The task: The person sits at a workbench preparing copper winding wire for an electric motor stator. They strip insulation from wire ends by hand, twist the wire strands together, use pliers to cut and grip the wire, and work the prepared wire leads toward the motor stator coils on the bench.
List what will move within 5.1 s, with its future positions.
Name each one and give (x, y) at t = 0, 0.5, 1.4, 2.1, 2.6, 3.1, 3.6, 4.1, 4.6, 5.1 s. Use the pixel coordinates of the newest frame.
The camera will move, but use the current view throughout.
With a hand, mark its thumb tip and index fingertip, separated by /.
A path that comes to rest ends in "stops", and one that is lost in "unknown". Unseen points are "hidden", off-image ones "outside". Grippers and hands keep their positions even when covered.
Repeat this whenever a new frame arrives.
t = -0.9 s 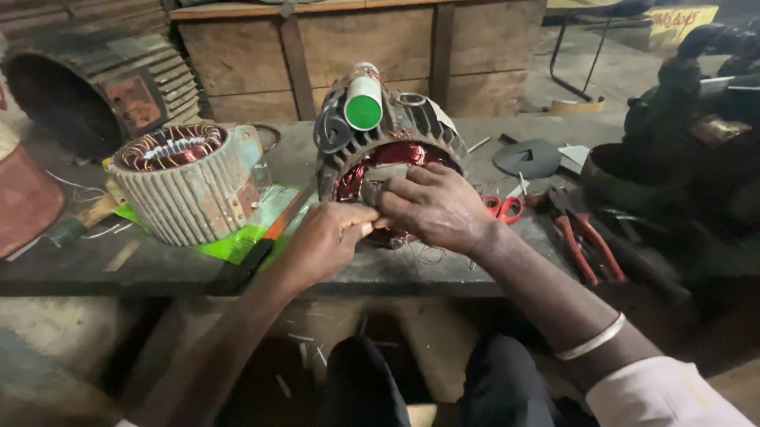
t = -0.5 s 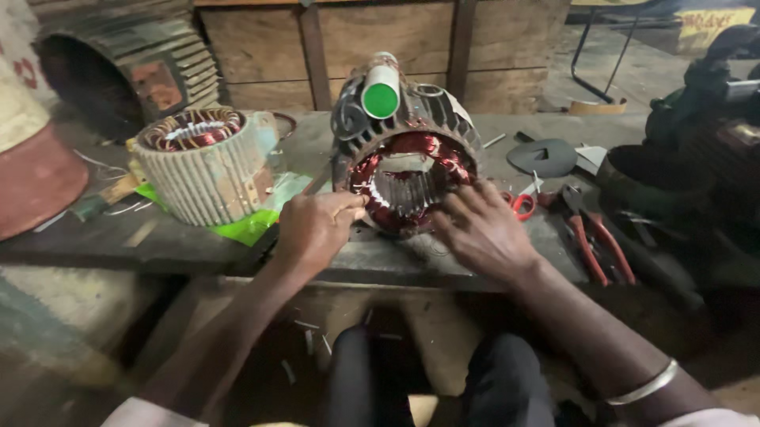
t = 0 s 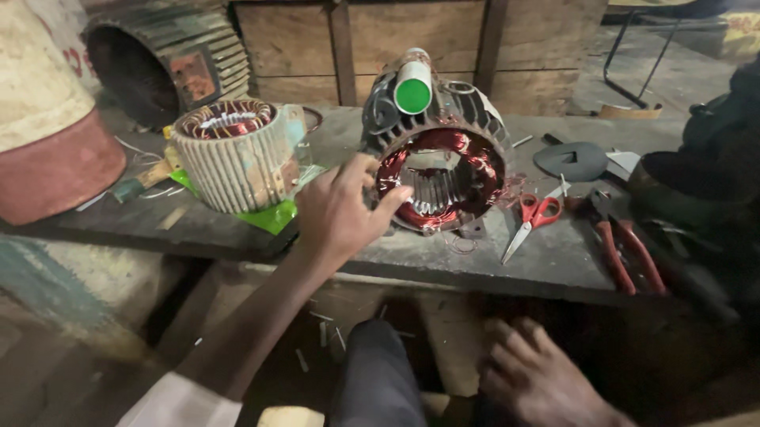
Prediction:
thin copper wire lead: (370, 178) (346, 141) (339, 171) stops
thin copper wire lead: (513, 190) (513, 190) (508, 191) (512, 186) (503, 163) (511, 158) (521, 185) (507, 196) (499, 208) (511, 193)
left hand: (404, 190)/(374, 167) (347, 130)/(340, 136) (432, 129)/(453, 108) (438, 128)/(436, 114) (481, 208)/(453, 170) (463, 193)/(452, 182) (460, 209)/(462, 171) (484, 237)/(483, 222) (492, 199)/(496, 192) (484, 181)/(480, 174)
right hand: (503, 389)/(489, 364) (526, 419)/(522, 397) (511, 197)/(497, 197) (483, 208)/(483, 193) (490, 161)/(492, 150) (522, 158)/(523, 155) (536, 181)/(520, 179) (504, 207)/(509, 197) (498, 217)/(508, 215) (534, 194)/(529, 197)

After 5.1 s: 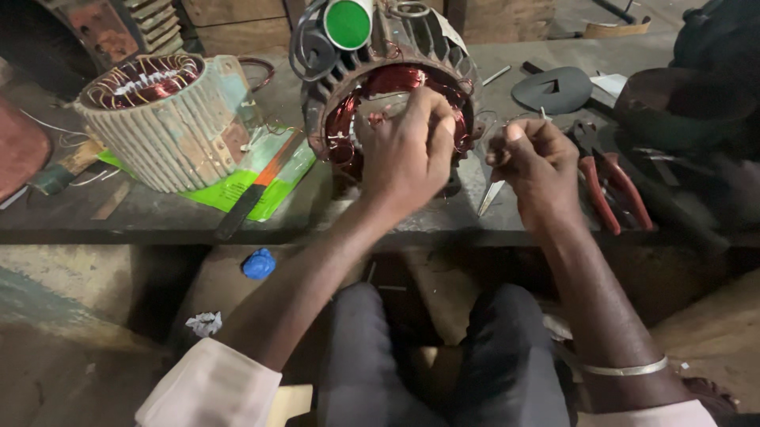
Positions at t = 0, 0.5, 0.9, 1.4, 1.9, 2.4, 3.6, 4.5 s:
thin copper wire lead: (484, 133) (488, 139) (490, 145) (479, 141) (483, 134) (492, 131) (509, 84) (509, 84)
thin copper wire lead: (432, 196) (432, 196) (432, 196) (432, 196) (432, 196) (432, 196) (424, 196) (421, 182)
left hand: (451, 121)/(445, 114) (480, 154)/(471, 141) (498, 158)/(479, 135) (486, 150)/(474, 153) (462, 165)/(468, 152) (409, 272)/(413, 259) (404, 337)/(407, 329) (406, 334)/(407, 329)
right hand: (511, 132)/(505, 135) (501, 136)/(494, 131) (499, 153)/(500, 138) (484, 136)/(475, 136) (505, 131)/(491, 110) (479, 158)/(486, 139) (458, 193)/(450, 185) (449, 175)/(450, 168)

